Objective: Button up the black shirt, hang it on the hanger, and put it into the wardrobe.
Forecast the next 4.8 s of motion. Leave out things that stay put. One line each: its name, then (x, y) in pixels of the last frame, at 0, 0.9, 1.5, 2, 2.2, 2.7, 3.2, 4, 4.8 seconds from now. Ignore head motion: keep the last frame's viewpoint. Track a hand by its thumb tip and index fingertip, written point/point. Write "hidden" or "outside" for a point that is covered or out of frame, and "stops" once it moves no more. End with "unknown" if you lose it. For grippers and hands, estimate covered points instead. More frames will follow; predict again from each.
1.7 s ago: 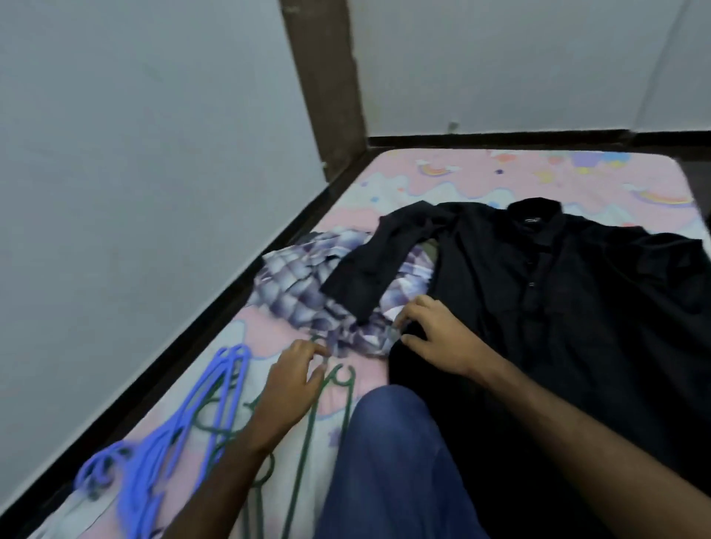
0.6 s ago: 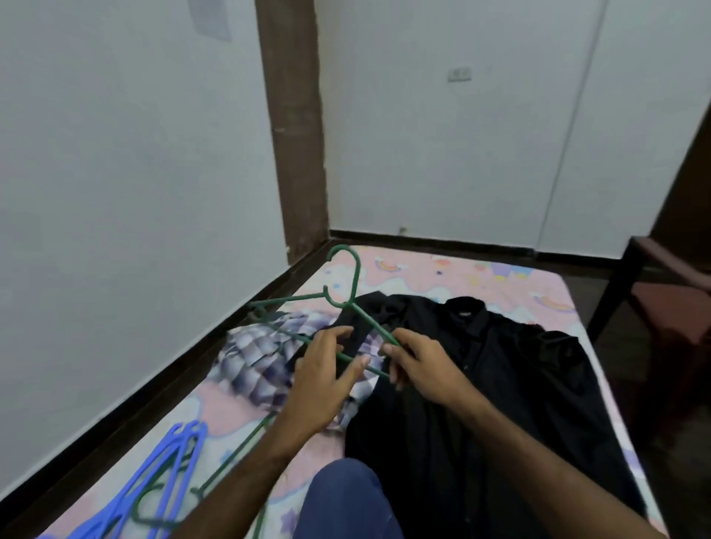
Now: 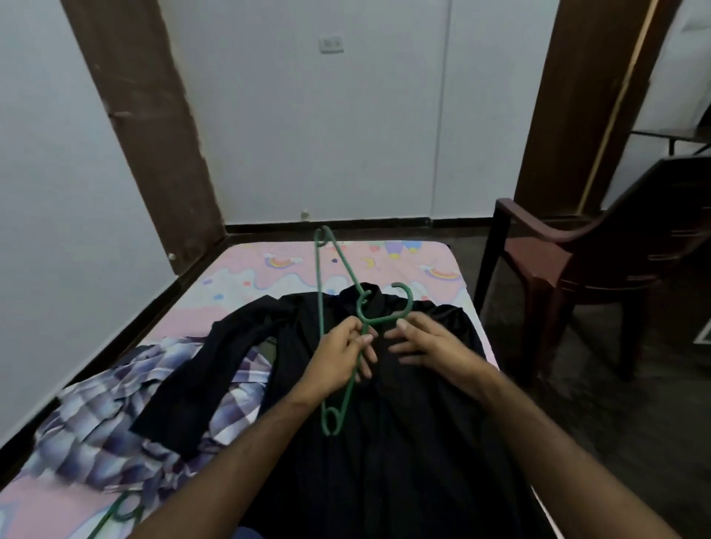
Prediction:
green plastic hanger: (347, 317) (414, 263) (341, 282) (378, 279) (380, 277) (381, 291) (375, 305) (372, 292) (372, 292)
black shirt: (383, 433) (370, 389) (376, 366) (373, 376) (374, 384) (361, 383) (358, 369) (368, 386) (368, 384)
left hand: (365, 334)/(370, 338) (374, 315)/(362, 315) (377, 281)/(377, 283) (339, 312)/(340, 309) (351, 307)/(335, 305) (321, 298)/(317, 299) (315, 277)/(320, 274) (364, 339)/(362, 330) (369, 334)/(370, 332)
right hand: (394, 328)/(389, 324) (459, 273)/(451, 270) (363, 239)/(356, 243) (399, 242)/(394, 245) (402, 242)/(393, 247) (396, 252)/(390, 257) (381, 270)/(375, 274) (373, 332)/(391, 329) (374, 333)/(379, 335)

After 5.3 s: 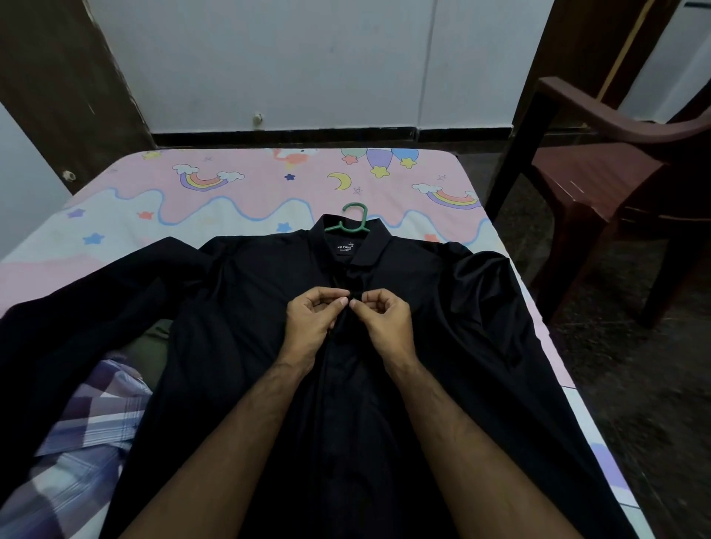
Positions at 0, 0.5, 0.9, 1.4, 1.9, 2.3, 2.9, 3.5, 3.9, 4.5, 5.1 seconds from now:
black shirt: (344, 389) (344, 390) (342, 388) (345, 388) (338, 374) (338, 375) (340, 377) (341, 375) (345, 380) stops
left hand: (345, 300)/(346, 296) (346, 301)/(344, 296) (346, 299)/(344, 300) (342, 303)/(330, 296) (342, 289)/(344, 274) (335, 275)/(347, 250) (339, 275)/(342, 270) (338, 273)/(338, 275) (350, 277)/(351, 277) stops
right hand: (352, 303)/(359, 303) (361, 298)/(355, 303) (346, 304)/(354, 308) (355, 303)/(355, 305) (348, 254)/(369, 268) (348, 281)/(370, 274) (380, 275)/(381, 276) (363, 292)/(367, 296) (359, 283)/(365, 289) (363, 288)/(364, 285) (360, 291)/(359, 287)

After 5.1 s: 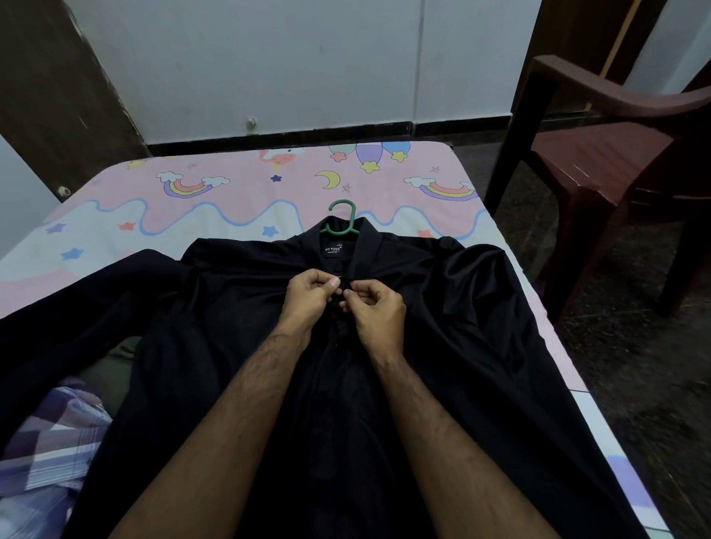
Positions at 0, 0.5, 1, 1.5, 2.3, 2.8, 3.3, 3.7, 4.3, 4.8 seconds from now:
green plastic hanger: (340, 230) (340, 230) (340, 230) (340, 230) (331, 198) hidden hidden hidden hidden hidden
black shirt: (333, 395) (331, 396) (331, 392) (333, 395) (342, 374) hidden hidden hidden hidden hidden
left hand: (335, 282)/(338, 284) (336, 283)/(337, 282) (337, 286)/(338, 285) (334, 286)/(337, 285) (313, 280)/(319, 251) unknown
right hand: (349, 294)/(349, 290) (347, 292)/(348, 290) (346, 295)/(348, 291) (360, 295)/(358, 291) (403, 226)/(389, 220) unknown

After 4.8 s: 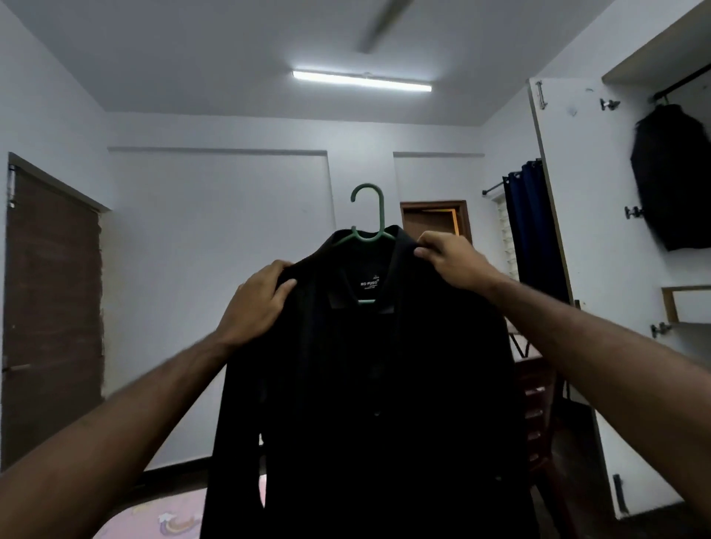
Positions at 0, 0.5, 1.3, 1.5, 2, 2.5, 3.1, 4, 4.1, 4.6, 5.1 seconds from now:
green plastic hanger: (368, 238) (468, 274) (595, 93) (617, 89) (651, 96) (696, 104) (700, 105) (687, 98) (687, 101) (693, 102) (686, 103)
black shirt: (372, 400) (479, 383) (623, 185) (645, 180) (676, 172) outside (710, 159) (682, 150) (681, 151) (685, 152) (676, 148)
left hand: (292, 278)/(297, 273) (414, 290)/(412, 310) (551, 137)/(547, 147) (574, 130)/(570, 140) (611, 127)/(604, 135) (657, 126)/(652, 135) (670, 119)/(665, 125) (662, 106)/(655, 110) (659, 109)/(652, 113) (664, 120)/(655, 115) (601, 147)/(595, 133)
right hand: (413, 250)/(415, 258) (500, 284)/(499, 286) (633, 101)/(637, 106) (662, 97)/(664, 98) (699, 96)/(698, 98) outside outside (675, 118)/(686, 109) (675, 122)/(684, 112) (683, 124)/(690, 110) (603, 149)/(603, 133)

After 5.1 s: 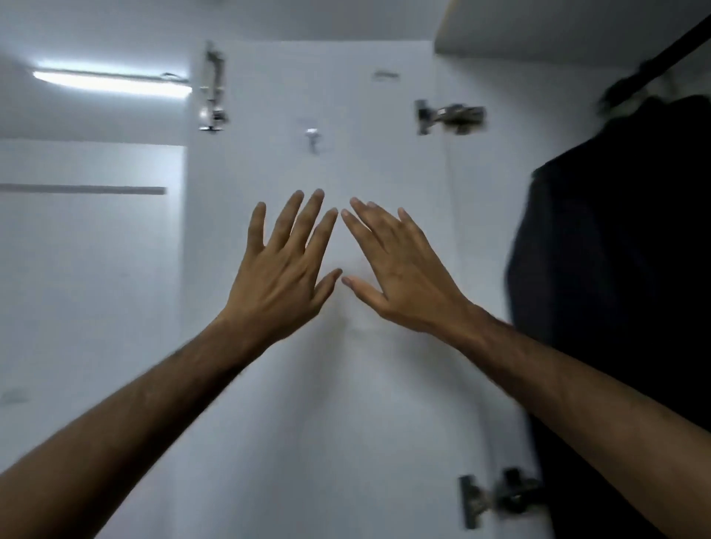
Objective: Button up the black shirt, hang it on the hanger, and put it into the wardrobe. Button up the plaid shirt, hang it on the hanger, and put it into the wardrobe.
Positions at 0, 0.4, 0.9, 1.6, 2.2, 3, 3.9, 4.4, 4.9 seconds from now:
left hand: (337, 269)/(326, 214) outside unknown
right hand: (346, 275)/(351, 213) outside unknown

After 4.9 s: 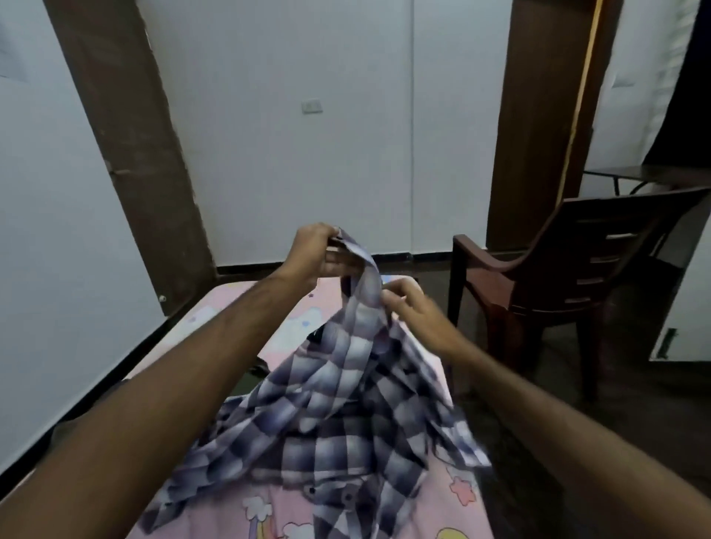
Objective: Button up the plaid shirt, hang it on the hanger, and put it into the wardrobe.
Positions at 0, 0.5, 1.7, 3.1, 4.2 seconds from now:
purple and white plaid shirt: (339, 411) (347, 363) (387, 465) (390, 401) (362, 177)
left hand: (337, 236)/(343, 239) (350, 155)/(352, 157) (285, 394)/(284, 400) (315, 270)/(332, 257) outside
right hand: (383, 294)/(382, 293) (371, 274)/(371, 283) (434, 433)/(448, 442) (438, 265)/(406, 247) outside

